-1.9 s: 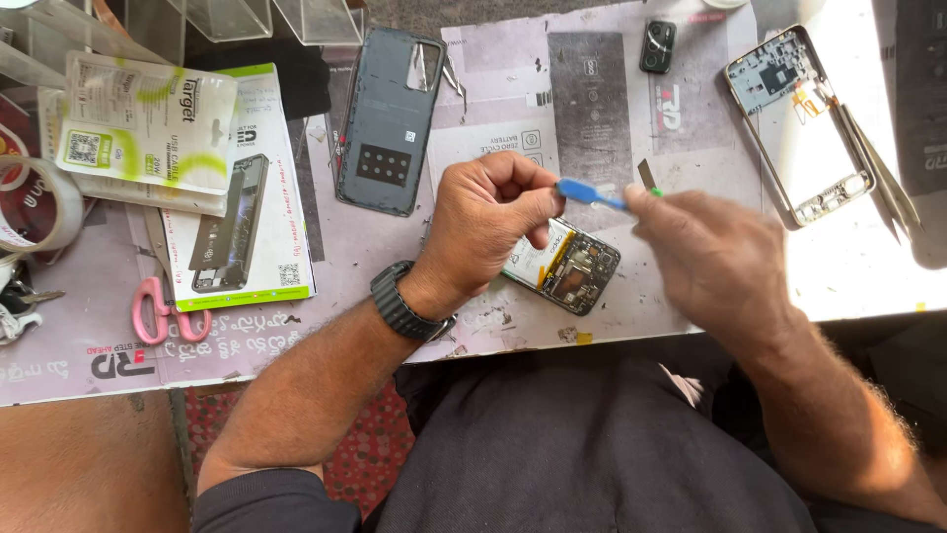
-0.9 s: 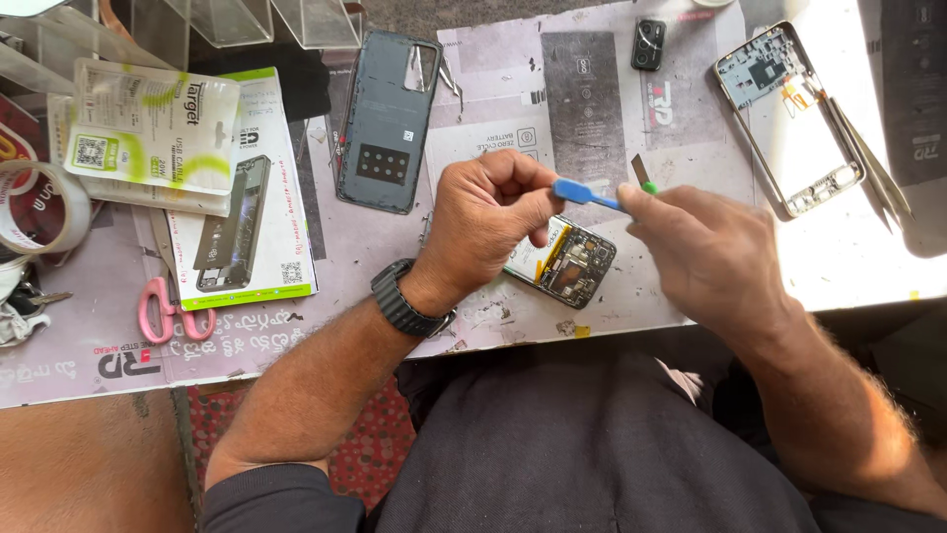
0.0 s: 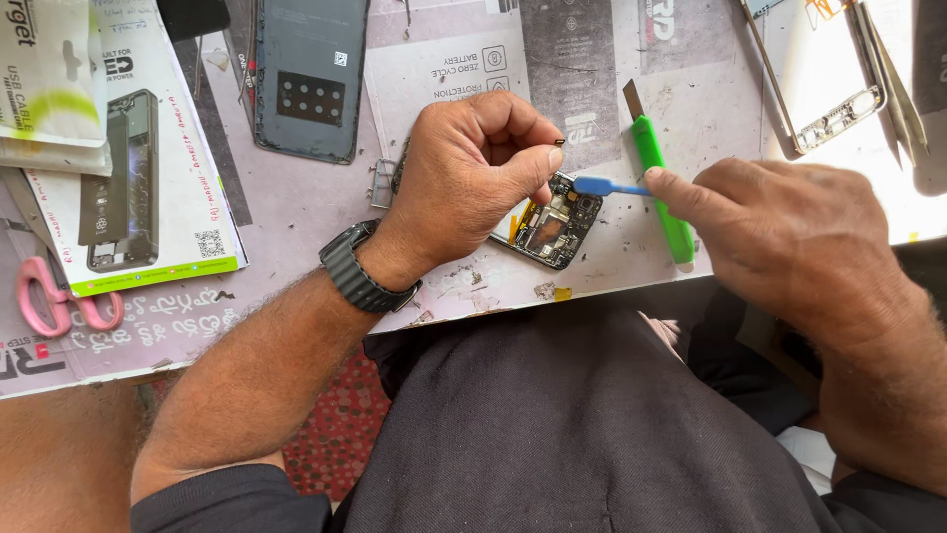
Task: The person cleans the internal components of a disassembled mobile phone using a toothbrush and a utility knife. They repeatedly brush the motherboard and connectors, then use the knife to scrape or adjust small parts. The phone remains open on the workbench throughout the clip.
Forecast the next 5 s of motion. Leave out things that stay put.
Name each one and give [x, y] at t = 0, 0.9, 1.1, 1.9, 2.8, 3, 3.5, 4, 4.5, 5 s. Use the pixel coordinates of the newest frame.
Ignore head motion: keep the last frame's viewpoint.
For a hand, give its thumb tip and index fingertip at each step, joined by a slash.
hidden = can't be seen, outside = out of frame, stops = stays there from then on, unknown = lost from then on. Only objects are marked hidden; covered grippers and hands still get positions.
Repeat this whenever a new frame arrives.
blue toothbrush: [645, 191] [640, 197] [638, 196] [620, 182] [617, 187] [630, 186] [634, 191] [640, 175] [646, 177] [637, 167]
left hand: [556, 154]/[558, 148] [555, 148]/[559, 145] [552, 151]/[556, 148] [549, 144]/[551, 138] [542, 147]/[547, 143] [549, 148]/[550, 143] [553, 150]/[555, 144] [555, 145]/[559, 138] [546, 140]/[547, 135] [544, 138]/[548, 135]
right hand: [708, 204]/[664, 182] [718, 198]/[661, 189] [713, 202]/[655, 189] [682, 196]/[627, 167] [682, 210]/[633, 178] [691, 217]/[640, 178] [698, 221]/[643, 178] [705, 196]/[651, 164] [700, 178]/[657, 162] [685, 165]/[646, 157]

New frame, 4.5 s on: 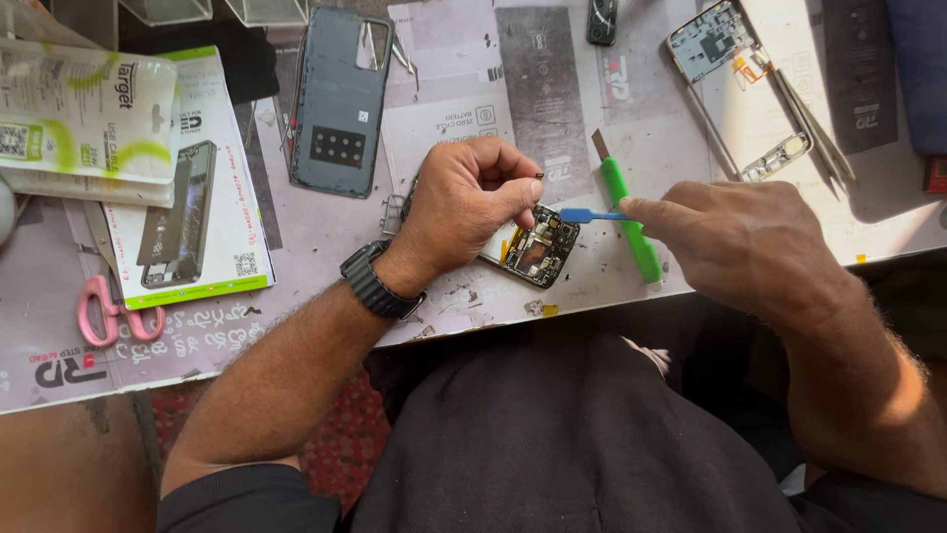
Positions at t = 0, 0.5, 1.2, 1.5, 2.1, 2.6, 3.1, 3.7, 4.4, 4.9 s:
blue toothbrush: [621, 216] [613, 210] [620, 157] [557, 148] [542, 135] [549, 132] [549, 139] [545, 139] [591, 207] [574, 230]
tiny black phone component: [539, 175] [537, 174] [535, 170] [527, 164] [512, 154] [499, 145] hidden hidden [519, 167] [520, 168]
left hand: [535, 186]/[536, 182] [533, 184]/[536, 182] [532, 180]/[534, 180] [515, 170]/[516, 169] [503, 152]/[501, 151] [499, 157]/[501, 156] [502, 159]/[503, 158] [500, 158]/[504, 156] [516, 178]/[518, 173] [519, 177]/[519, 175]
right hand: [667, 215]/[630, 204] [653, 206]/[621, 201] [617, 170]/[616, 138] [590, 139]/[555, 132] [588, 128]/[536, 114] [581, 119]/[543, 115] [582, 126]/[541, 127] [583, 127]/[542, 124] [644, 196]/[601, 194] [624, 211]/[574, 214]

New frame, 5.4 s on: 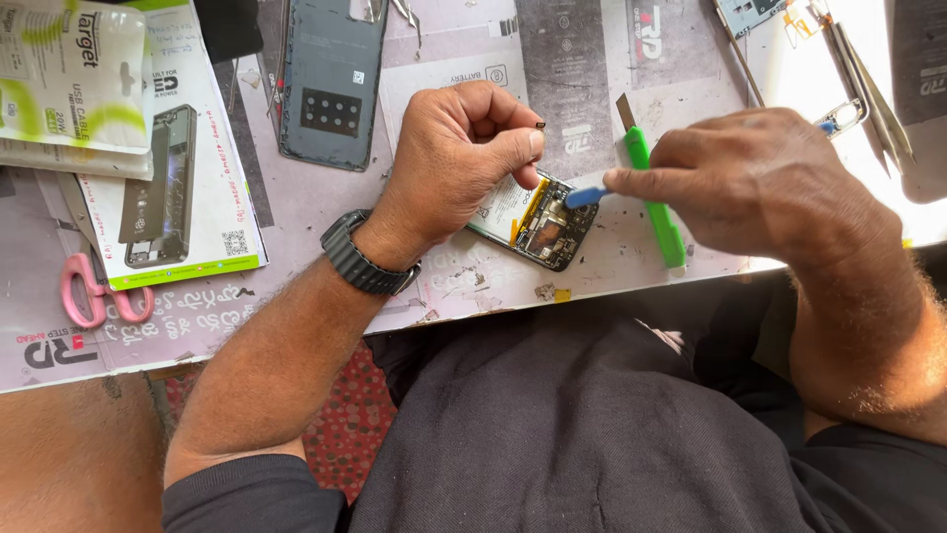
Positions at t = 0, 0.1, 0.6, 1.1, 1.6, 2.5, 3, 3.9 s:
blue toothbrush: [604, 192] [606, 184] [603, 190] [603, 202] [736, 148] [743, 136] stops
opened phone with exposed battery and motherboard: [503, 209] [503, 209] [503, 209] [503, 209] [503, 209] [503, 209] [503, 209] [511, 191]
tiny black phone component: [540, 126] [537, 125] [541, 125] [544, 129] [540, 129] [545, 127] [570, 168] [624, 200]
left hand: [537, 137]/[539, 132] [537, 137]/[537, 134] [540, 137]/[540, 133] [539, 141]/[542, 136] [540, 140]/[540, 137] [541, 138]/[546, 131] [557, 166]/[572, 160] [508, 213]/[542, 139]
right hand: [663, 169]/[608, 173] [679, 170]/[622, 169] [673, 208]/[627, 193] [665, 183]/[613, 180] [732, 157]/[746, 135] [686, 155]/[707, 134] [571, 183]/[571, 142] [634, 197]/[644, 187]

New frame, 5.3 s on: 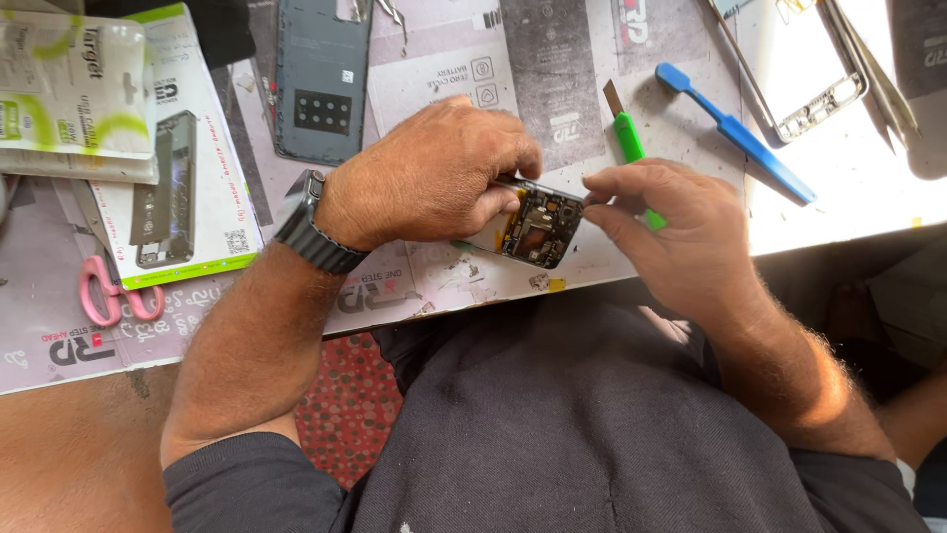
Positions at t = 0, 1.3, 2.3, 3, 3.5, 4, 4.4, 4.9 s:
opened phone with exposed battery and motherboard: [500, 219] [536, 215] stops
tiny black phone component: [583, 204] [558, 154] [554, 149] [552, 159] hidden hidden hidden hidden
left hand: [515, 204]/[526, 178] [530, 172]/[544, 159] [525, 162]/[543, 150] [524, 168]/[532, 166] [529, 169]/[541, 164] [521, 143]/[537, 160] [523, 142]/[533, 162] [531, 146]/[528, 169]
right hand: [591, 214]/[594, 182] [568, 159]/[595, 126] [566, 158]/[564, 137] [560, 164]/[567, 151] [555, 152]/[560, 143] [548, 155]/[555, 144] stops

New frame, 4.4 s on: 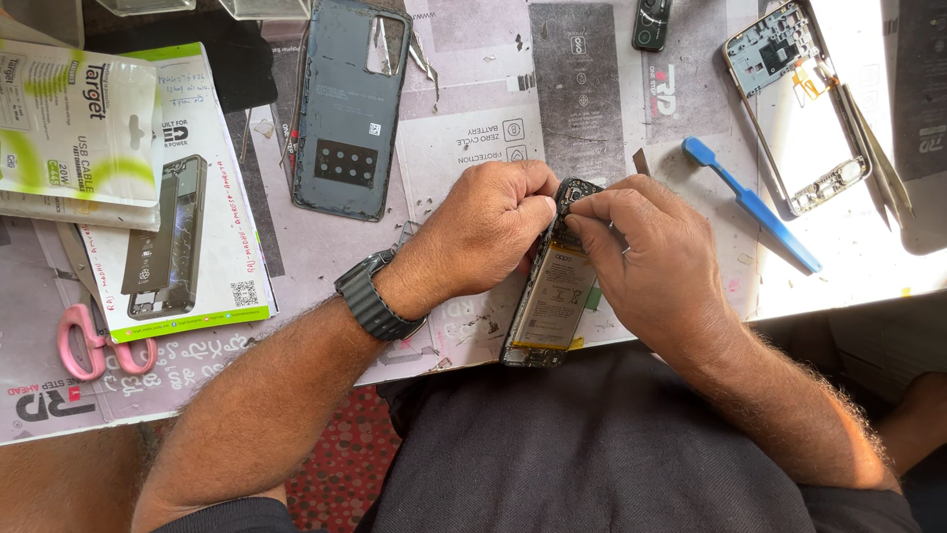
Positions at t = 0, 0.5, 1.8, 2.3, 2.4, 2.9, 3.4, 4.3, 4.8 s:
right hand: [572, 221]/[581, 213] [571, 223]/[579, 212] [576, 223]/[581, 211] [575, 225]/[583, 213] [576, 225]/[585, 213] [572, 223]/[581, 214] [572, 225]/[579, 213] [584, 223]/[599, 207] [599, 226]/[619, 168]

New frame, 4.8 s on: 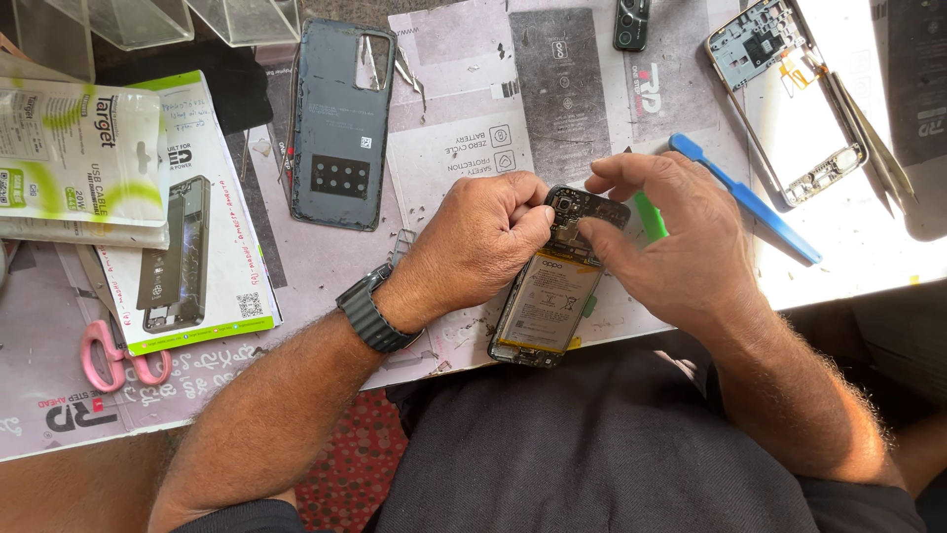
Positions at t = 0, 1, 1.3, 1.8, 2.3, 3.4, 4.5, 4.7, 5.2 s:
left hand: [548, 213]/[545, 229] [543, 215]/[541, 229] [543, 217]/[542, 231] [537, 206]/[548, 223] [542, 215]/[539, 232] [537, 212]/[542, 229] [533, 197]/[543, 215] [532, 201]/[540, 220] [547, 199]/[569, 193]
right hand: [587, 227]/[601, 169] [582, 232]/[588, 175] [574, 234]/[579, 181] [578, 234]/[579, 186] [572, 236]/[574, 190] [599, 221]/[591, 192] [612, 285]/[630, 204] [605, 287]/[622, 205] [684, 249]/[702, 228]

